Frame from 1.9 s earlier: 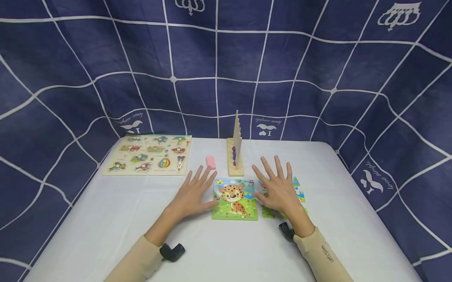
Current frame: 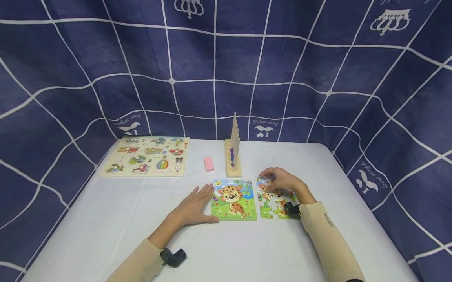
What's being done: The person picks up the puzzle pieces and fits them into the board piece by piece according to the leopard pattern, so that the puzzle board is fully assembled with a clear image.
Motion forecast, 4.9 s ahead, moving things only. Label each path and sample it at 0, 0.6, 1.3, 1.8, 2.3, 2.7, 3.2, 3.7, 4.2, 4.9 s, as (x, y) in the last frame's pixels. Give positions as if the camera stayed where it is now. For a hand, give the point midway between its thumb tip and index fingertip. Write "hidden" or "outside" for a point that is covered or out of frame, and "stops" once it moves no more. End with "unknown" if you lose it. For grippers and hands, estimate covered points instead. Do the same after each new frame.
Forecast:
puzzle piece with yellow butterfly and leopard ear: (263, 184) (264, 184) (263, 183) (260, 184) (250, 186) (238, 187) (225, 188) (223, 188) stops
right hand: (261, 185) (261, 186) (261, 185) (259, 185) (250, 186) (238, 189) (225, 191) (220, 190) stops

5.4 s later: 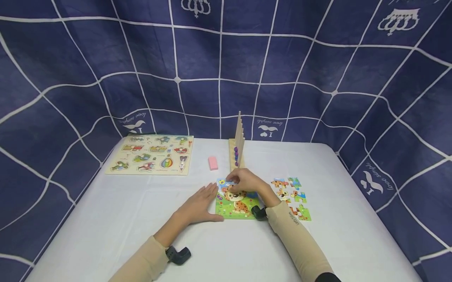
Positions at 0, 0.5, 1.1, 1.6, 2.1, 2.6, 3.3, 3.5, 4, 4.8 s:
right hand: (225, 188) (227, 189) (245, 192) (265, 189) (277, 187) (282, 186) stops

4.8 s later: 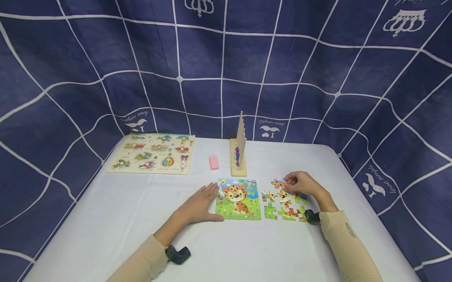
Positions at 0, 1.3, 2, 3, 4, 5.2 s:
puzzle piece with spotted leopard forehead: (279, 184) (268, 185) (251, 187) (238, 186) stops
right hand: (283, 188) (272, 188) (253, 189) (239, 189) stops

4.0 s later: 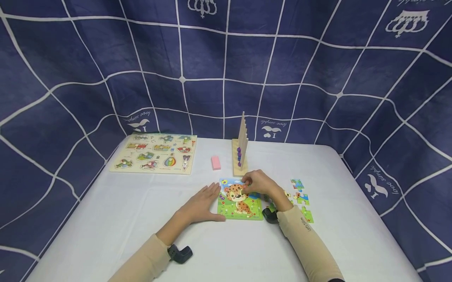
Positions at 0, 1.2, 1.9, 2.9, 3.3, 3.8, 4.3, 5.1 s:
right hand: (240, 191) (239, 190) (241, 190) (266, 189) (279, 187) (293, 189) (296, 188) (299, 188)

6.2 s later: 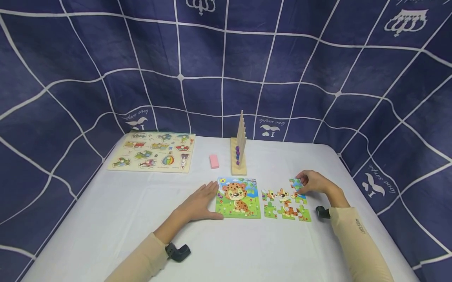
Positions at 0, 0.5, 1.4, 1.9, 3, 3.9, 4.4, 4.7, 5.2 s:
puzzle piece with blue sky and leaves: (296, 183) (297, 183) (293, 183) (288, 184) (260, 186) (251, 185) stops
right hand: (297, 189) (296, 188) (294, 188) (288, 189) (259, 191) (248, 191) stops

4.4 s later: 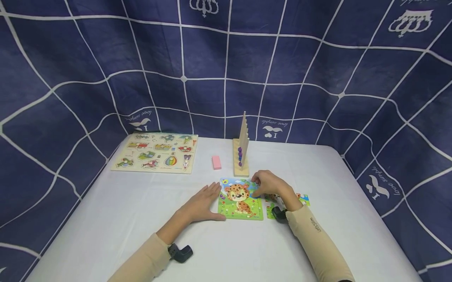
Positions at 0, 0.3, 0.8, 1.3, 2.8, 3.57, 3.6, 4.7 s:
right hand: (250, 192) (250, 192) (248, 192) (248, 192) (250, 191) (267, 195) (267, 195) (273, 202)

